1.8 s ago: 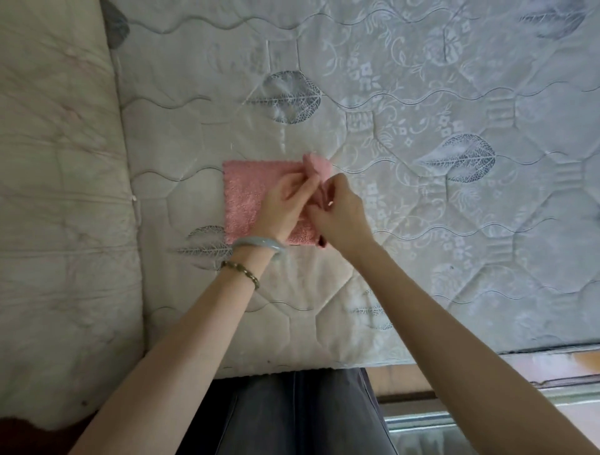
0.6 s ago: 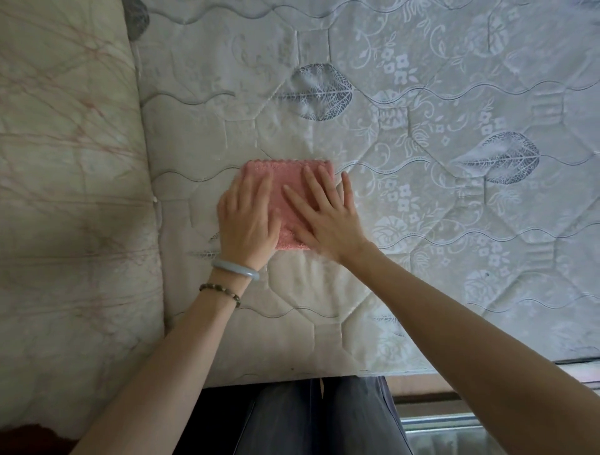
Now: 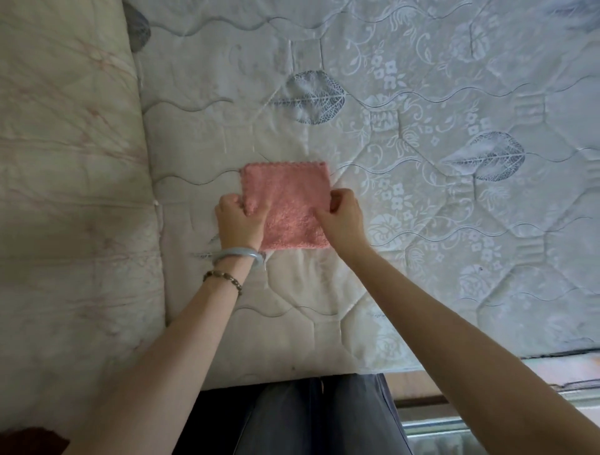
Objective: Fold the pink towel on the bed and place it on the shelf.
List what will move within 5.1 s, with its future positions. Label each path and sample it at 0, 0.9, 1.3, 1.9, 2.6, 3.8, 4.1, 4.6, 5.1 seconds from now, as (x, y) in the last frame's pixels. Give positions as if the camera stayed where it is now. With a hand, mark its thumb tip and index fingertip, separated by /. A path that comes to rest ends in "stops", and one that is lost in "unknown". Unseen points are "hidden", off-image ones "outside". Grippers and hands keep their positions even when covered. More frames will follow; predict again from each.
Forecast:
pink towel: (287, 205) outside hidden hidden hidden hidden hidden hidden hidden
left hand: (271, 197)/(252, 205) outside unknown
right hand: (318, 208)/(328, 194) outside unknown

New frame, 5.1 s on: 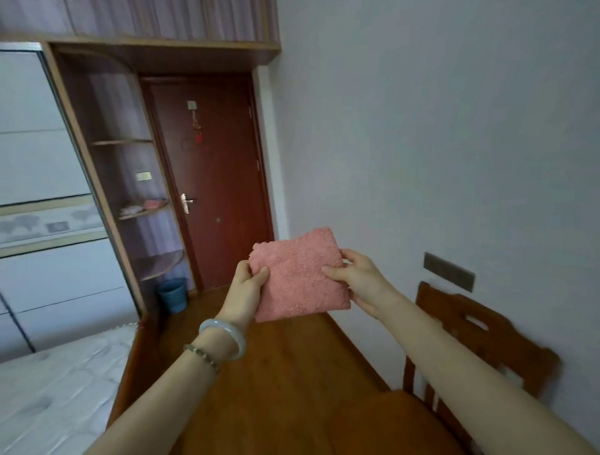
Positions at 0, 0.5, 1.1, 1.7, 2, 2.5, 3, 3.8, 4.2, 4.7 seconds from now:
pink towel: (299, 276) (218, 243) (192, 218) (193, 199) (189, 199) (181, 195) (176, 192) (154, 194) (152, 200) (158, 199)
left hand: (265, 265)/(265, 264) (194, 236)/(192, 235) (175, 215)/(174, 215) (181, 196)/(179, 197) (177, 196)/(176, 197) (171, 194)/(170, 192) (169, 191)/(163, 190) (148, 195)/(143, 196) (149, 201)/(143, 203) (153, 196)/(146, 199)
right hand: (322, 270)/(323, 254) (231, 236)/(232, 227) (202, 213)/(202, 207) (201, 196)/(200, 193) (194, 196)/(195, 194) (186, 193)/(186, 191) (181, 191)/(181, 189) (155, 194)/(155, 190) (148, 200)/(145, 199) (150, 199)/(144, 198)

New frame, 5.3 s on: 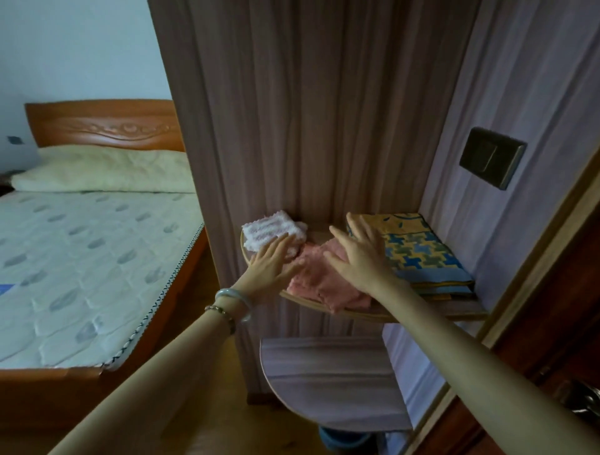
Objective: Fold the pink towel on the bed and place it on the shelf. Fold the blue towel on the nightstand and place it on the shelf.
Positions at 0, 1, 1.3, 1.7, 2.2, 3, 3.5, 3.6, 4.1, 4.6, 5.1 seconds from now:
left hand: (306, 260)/(296, 231) outside unknown
right hand: (325, 250)/(332, 222) outside outside outside outside outside outside outside outside outside outside

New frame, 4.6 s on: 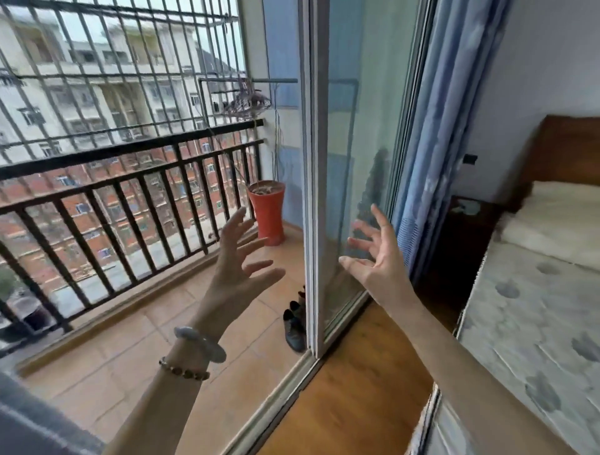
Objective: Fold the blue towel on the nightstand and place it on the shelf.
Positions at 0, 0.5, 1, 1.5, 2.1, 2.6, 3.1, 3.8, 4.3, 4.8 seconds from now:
left hand: (285, 273)/(250, 208) (349, 198)/(334, 157) (419, 159)/(411, 130) (469, 155)/(467, 133) (514, 146)/(510, 129) (515, 149)/(511, 130) (497, 162)/(491, 148) (481, 181)/(468, 178) (471, 208)/(466, 210) (465, 204)/(464, 205)
right hand: (339, 258)/(370, 204) (395, 199)/(424, 165) (454, 169)/(488, 144) (497, 162)/(529, 142) (533, 149)/(559, 134) (524, 143)/(543, 131) (502, 155)/(514, 146) (485, 180)/(484, 177) (468, 201)/(466, 200) (462, 202)/(461, 202)

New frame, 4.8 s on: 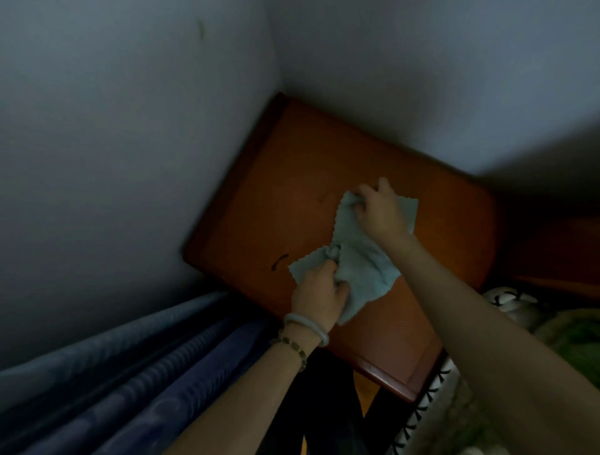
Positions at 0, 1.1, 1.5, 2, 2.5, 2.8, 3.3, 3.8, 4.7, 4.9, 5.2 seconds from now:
light blue towel: (361, 253) (413, 73) (386, 194) (357, 271) (363, 254) (354, 250) (362, 253) (355, 253) (318, 241) (317, 238) (313, 238)
left hand: (345, 274)/(340, 280) outside (285, 219)/(288, 211) (281, 286)/(282, 284) (303, 206)/(300, 204) (313, 209)/(303, 183) (363, 269)/(366, 233) (392, 264)/(390, 236) (298, 222)/(297, 205) (296, 217)/(291, 204) (298, 222)/(287, 195)
right hand: (360, 203)/(358, 190) outside (514, 249)/(496, 238) (442, 350)/(430, 347) (452, 241)/(453, 253) (418, 252)/(428, 230) (394, 263)/(402, 240) (410, 268)/(412, 268) (353, 266)/(347, 252) (343, 255)/(343, 237) (312, 248)/(322, 217)

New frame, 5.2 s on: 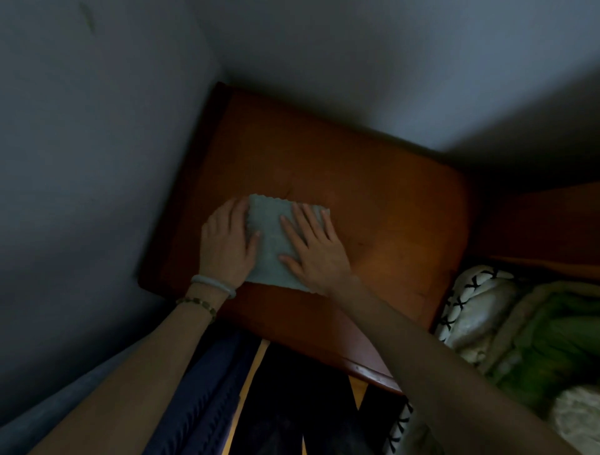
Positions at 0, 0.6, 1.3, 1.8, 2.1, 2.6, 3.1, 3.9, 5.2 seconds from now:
light blue towel: (280, 242) (287, 241) (303, 238) outside hidden hidden hidden hidden hidden
left hand: (260, 229)/(245, 200) (282, 249)/(271, 217) (286, 223)/(272, 216) (579, 248)/(514, 216) unknown
right hand: (281, 254)/(287, 218) (293, 262)/(300, 227) (325, 245)/(332, 241) outside unknown

